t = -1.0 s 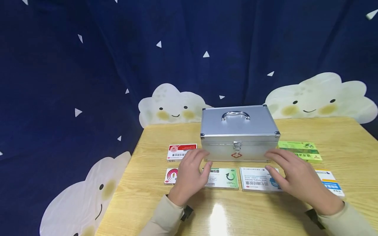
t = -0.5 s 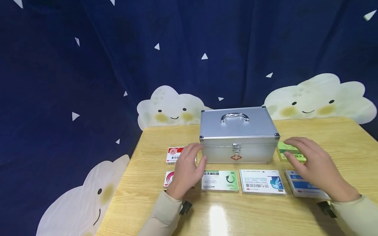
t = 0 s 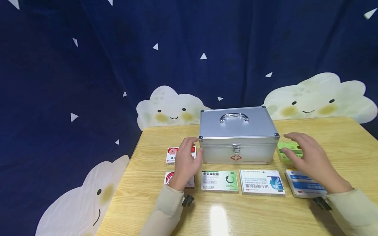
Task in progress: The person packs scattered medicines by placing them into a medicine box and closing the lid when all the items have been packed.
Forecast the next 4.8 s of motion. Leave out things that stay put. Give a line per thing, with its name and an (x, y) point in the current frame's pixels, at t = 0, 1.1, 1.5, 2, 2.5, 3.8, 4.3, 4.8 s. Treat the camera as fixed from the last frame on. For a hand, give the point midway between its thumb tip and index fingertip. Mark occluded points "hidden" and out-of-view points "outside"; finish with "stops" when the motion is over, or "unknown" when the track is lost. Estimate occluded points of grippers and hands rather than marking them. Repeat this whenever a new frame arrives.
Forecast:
left hand: (203, 144) (204, 140) (205, 139) (205, 139) (205, 141) (204, 134) (204, 131) (203, 128)
right hand: (285, 143) (277, 139) (274, 137) (274, 136) (273, 137) (273, 130) (274, 127) (275, 124)

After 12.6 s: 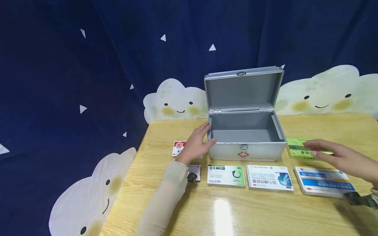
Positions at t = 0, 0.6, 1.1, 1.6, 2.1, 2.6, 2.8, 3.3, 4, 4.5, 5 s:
white medicine carton with blue and orange stripes: (326, 182) (326, 182) (326, 182) (326, 182) (326, 182) (324, 182) (324, 182) (324, 181) (327, 179) (328, 175) (327, 173)
right hand: (306, 148) (312, 156) (320, 159) (320, 166) (316, 175) (316, 179) (316, 179) (317, 181) (318, 178) (320, 175) (320, 173)

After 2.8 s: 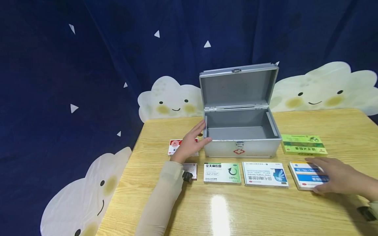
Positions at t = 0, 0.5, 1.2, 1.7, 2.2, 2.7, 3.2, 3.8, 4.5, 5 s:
white medicine carton with blue and orange stripes: (318, 177) (318, 177) (320, 174) (322, 171) (320, 169) (321, 165) (319, 161) (316, 154) (307, 143) (298, 135)
right hand: (310, 175) (311, 176) (312, 173) (314, 171) (314, 169) (314, 166) (313, 162) (311, 155) (299, 144) (292, 136)

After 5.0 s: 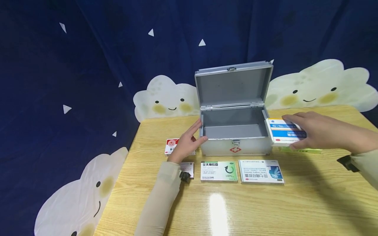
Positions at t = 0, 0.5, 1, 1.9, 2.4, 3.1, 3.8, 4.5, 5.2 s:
white medicine carton with blue and orange stripes: (292, 132) (283, 127) (271, 119) (251, 113) (249, 114) (248, 116) (244, 117) (243, 121) (245, 124)
right hand: (287, 134) (277, 128) (266, 120) (245, 112) (244, 114) (244, 116) (241, 118) (240, 122) (244, 127)

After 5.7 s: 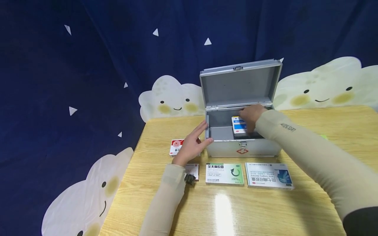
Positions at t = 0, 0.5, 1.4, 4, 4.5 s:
right hand: (249, 127) (243, 126) (253, 126) (253, 134) (241, 125)

